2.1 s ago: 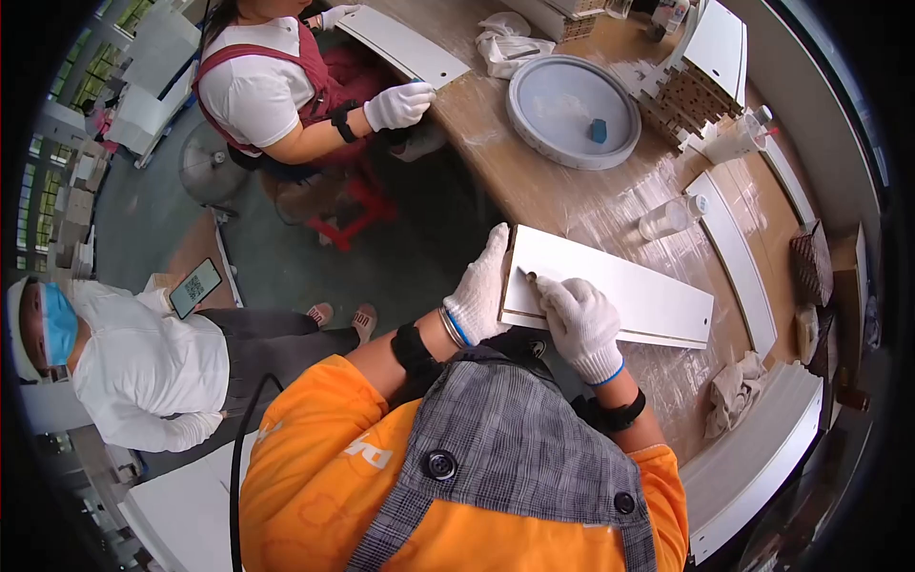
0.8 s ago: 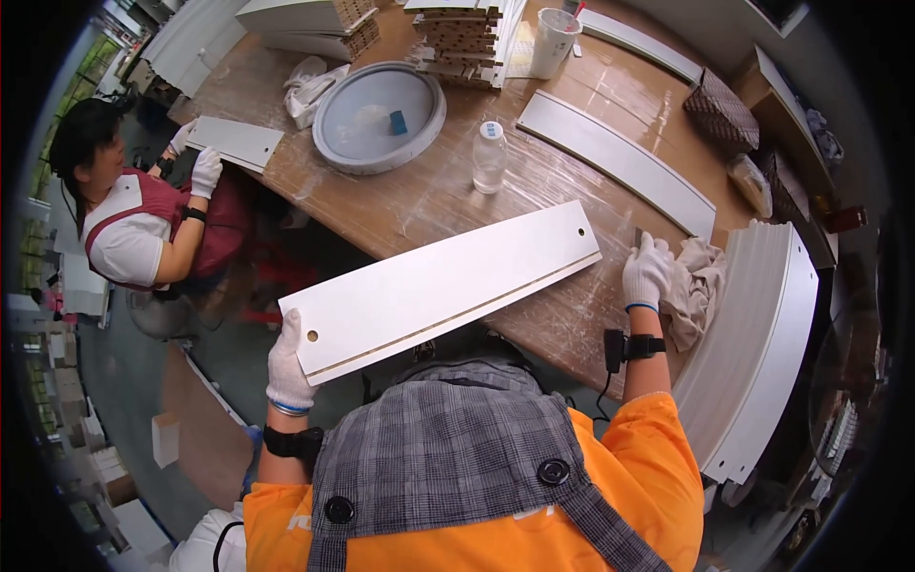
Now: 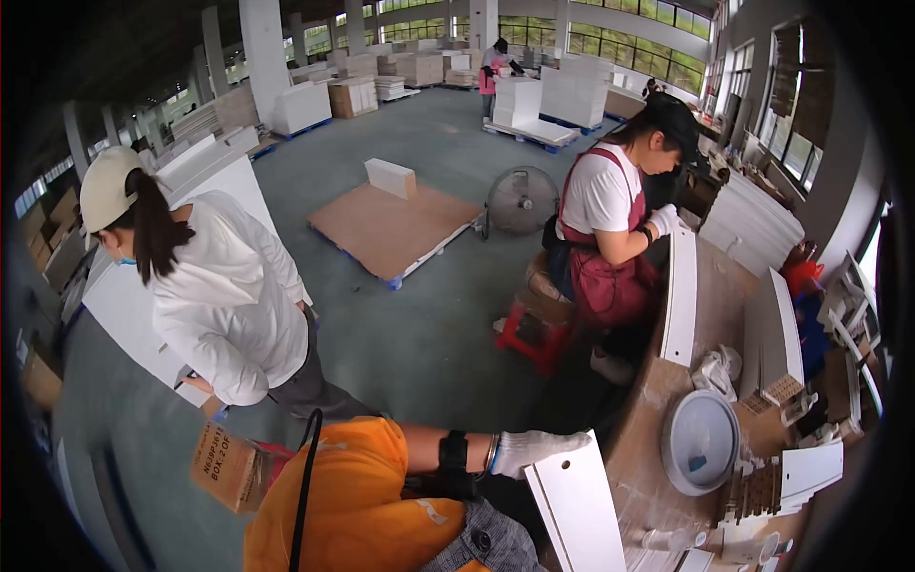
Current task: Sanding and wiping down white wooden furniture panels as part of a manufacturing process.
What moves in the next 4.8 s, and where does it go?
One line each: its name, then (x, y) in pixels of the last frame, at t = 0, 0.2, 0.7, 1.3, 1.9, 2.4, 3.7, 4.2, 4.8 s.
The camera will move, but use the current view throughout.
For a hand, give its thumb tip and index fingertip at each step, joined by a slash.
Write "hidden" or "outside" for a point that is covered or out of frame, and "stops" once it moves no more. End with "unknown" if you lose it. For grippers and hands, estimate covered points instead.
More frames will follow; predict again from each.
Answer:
white wooden panel with groove and holes: (576, 512) (573, 505) (564, 487) (576, 535) (529, 511) (521, 516) (535, 507) stops
left hand: (586, 437)/(584, 466) (582, 436)/(582, 468) (579, 435)/(578, 472) (563, 456)/(569, 474) (527, 500)/(553, 475) (529, 506)/(554, 481) (523, 511)/(545, 488) stops
right hand: outside (604, 569)/(634, 561) (557, 487)/(595, 465) (515, 487)/(569, 463) (543, 497)/(562, 471) (534, 492)/(554, 461) (558, 506)/(576, 483) (555, 498)/(570, 474) (570, 500)/(585, 478)

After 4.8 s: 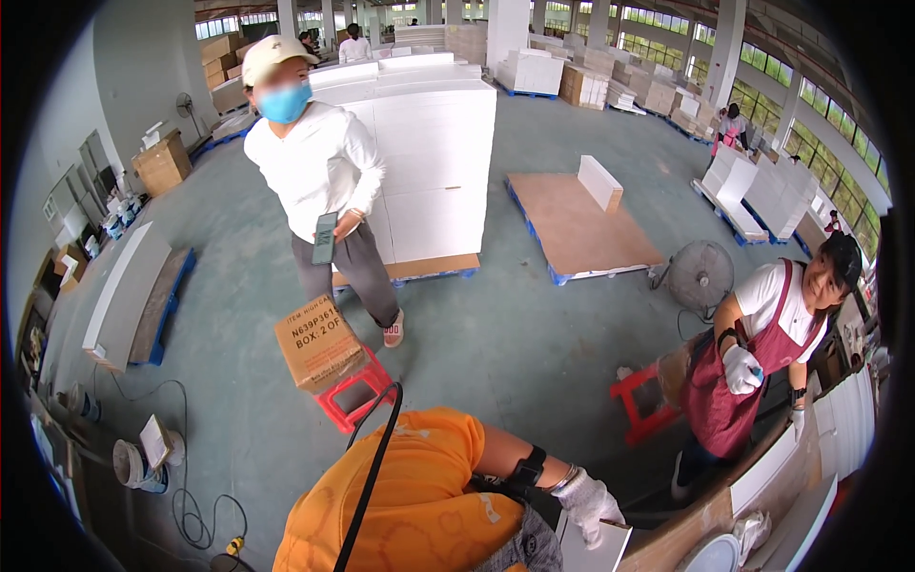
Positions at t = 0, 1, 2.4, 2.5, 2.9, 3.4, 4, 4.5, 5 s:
white wooden panel with groove and holes: (592, 549) outside outside outside outside (617, 571) (650, 567) (675, 562) (677, 560)
blue sanding block: outside outside outside outside outside outside outside outside (694, 566)
left hand: (586, 550)/(611, 539) (614, 520)/(603, 527) (659, 487)/(650, 496) (667, 488)/(656, 497) (686, 499)/(679, 505) (658, 503)/(649, 509) (678, 513)/(671, 526) (690, 521)/(684, 538) (690, 523)/(684, 541)
right hand: (610, 559)/(632, 548) outside outside outside outside outside outside outside outside/(699, 558)

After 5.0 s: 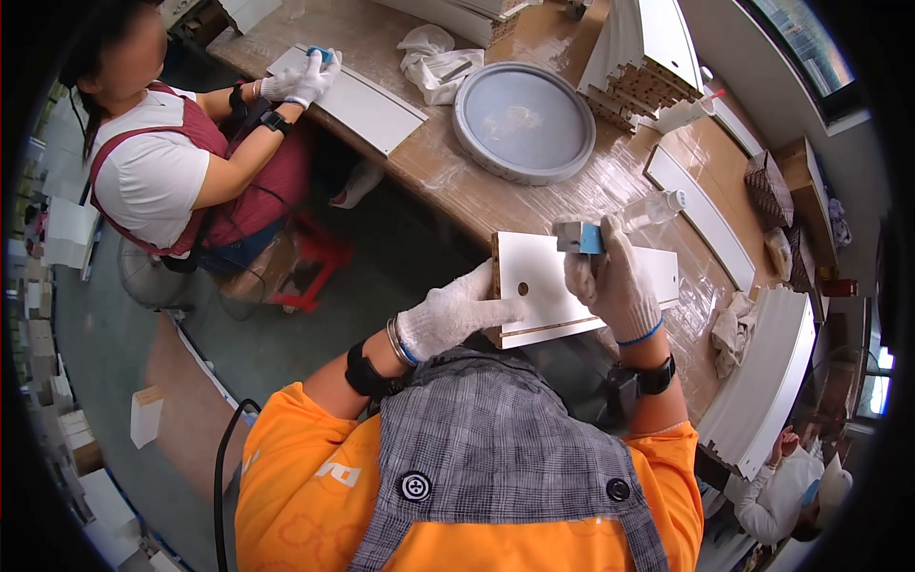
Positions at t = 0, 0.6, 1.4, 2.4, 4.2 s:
white wooden panel with groove and holes: (579, 286) (583, 289) (581, 301) (580, 294) (605, 285)
blue sanding block: (579, 237) (565, 225) (526, 236) (528, 217) (551, 358)
left hand: (523, 308)/(530, 262) (537, 318)/(535, 272) (549, 319)/(542, 275) (551, 314)/(549, 278) (537, 269)/(556, 260)
right hand: (602, 216)/(557, 225) (564, 236)/(564, 185) (538, 255)/(513, 202) (541, 236)/(517, 183) (547, 371)/(577, 330)

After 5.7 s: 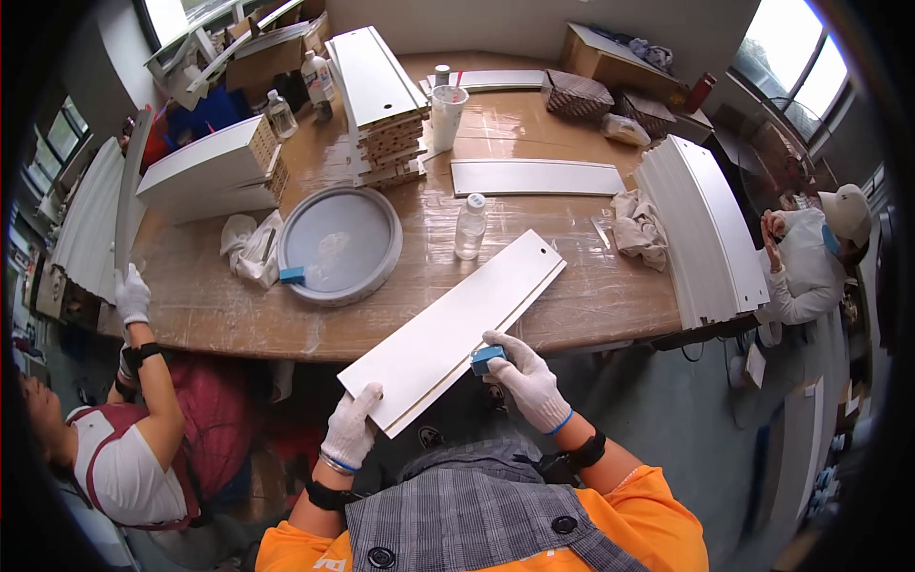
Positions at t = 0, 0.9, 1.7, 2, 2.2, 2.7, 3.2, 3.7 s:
white wooden panel with groove and holes: (457, 327) (461, 346) stops
blue sanding block: (488, 359) (577, 255) (569, 262) (570, 260) (569, 267) (571, 268) (568, 265) (568, 261)
left hand: (374, 387)/(380, 373) (384, 427)/(376, 418) stops
right hand: (491, 360)/(486, 338) (591, 245)/(573, 241) (566, 268)/(567, 249) (566, 267)/(569, 247) (569, 270)/(571, 251) (570, 272)/(574, 252) (568, 272)/(572, 248) (568, 271)/(569, 244)

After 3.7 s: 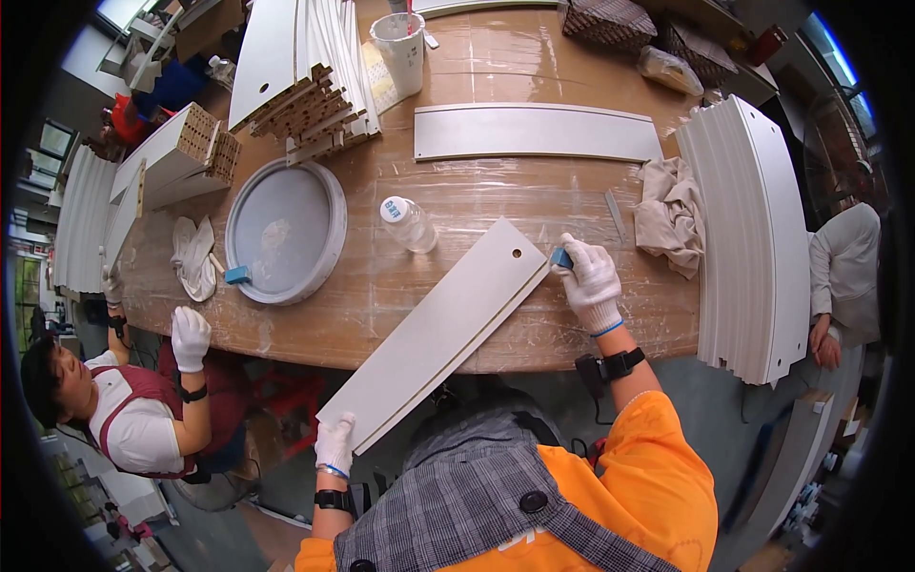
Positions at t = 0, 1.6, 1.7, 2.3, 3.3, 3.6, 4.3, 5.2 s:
white wooden panel with groove and holes: (439, 332) (440, 330) (439, 331) (443, 327) (442, 327) (442, 327) (433, 336) (455, 359)
blue sanding block: (562, 259) (520, 213) (518, 211) (571, 264) (566, 271) (564, 269) (524, 199) (610, 263)
left hand: (349, 417)/(344, 409) (348, 414)/(344, 407) (348, 414)/(344, 408) (352, 410)/(345, 405) (351, 412)/(345, 405) (351, 411)/(346, 405) (353, 413)/(344, 404) (363, 449)/(329, 414)
right hand: (561, 270)/(565, 237) (534, 198)/(520, 206) (527, 196)/(514, 207) (567, 268)/(582, 245) (558, 277)/(574, 254) (556, 276)/(574, 254) (533, 184)/(520, 197) (628, 257)/(600, 256)

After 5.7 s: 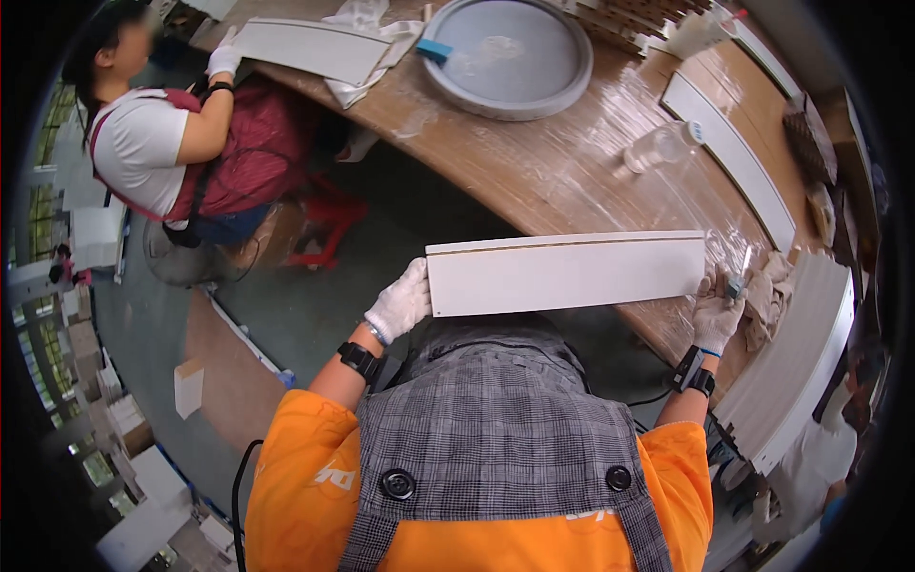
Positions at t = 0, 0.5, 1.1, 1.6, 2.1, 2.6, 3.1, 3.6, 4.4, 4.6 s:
white wooden panel with groove and holes: (572, 272) (565, 271) (534, 272) (521, 277) (522, 277) (526, 272) (569, 256) (571, 251) (565, 255) (574, 250)
blue sanding block: (732, 287) (563, 245) (474, 192) (421, 221) (427, 219) (434, 209) (568, 232) (723, 317) (526, 83) (531, 86)
left hand: (414, 258)/(445, 262) (416, 260)/(448, 265) (439, 285)/(454, 251) (443, 286)/(457, 249) (443, 286)/(458, 251) (438, 271)/(453, 240) (398, 232)/(430, 223) (413, 233)/(426, 229) (438, 250)/(446, 238) (438, 245)/(442, 229)
right hand: (743, 290)/(727, 272) (584, 230)/(550, 232) (477, 186)/(470, 170) (430, 237)/(414, 194) (435, 234)/(419, 189) (440, 219)/(435, 174) (592, 230)/(564, 214) (734, 325)/(728, 316) (508, 144)/(520, 104) (542, 247)/(535, 247)

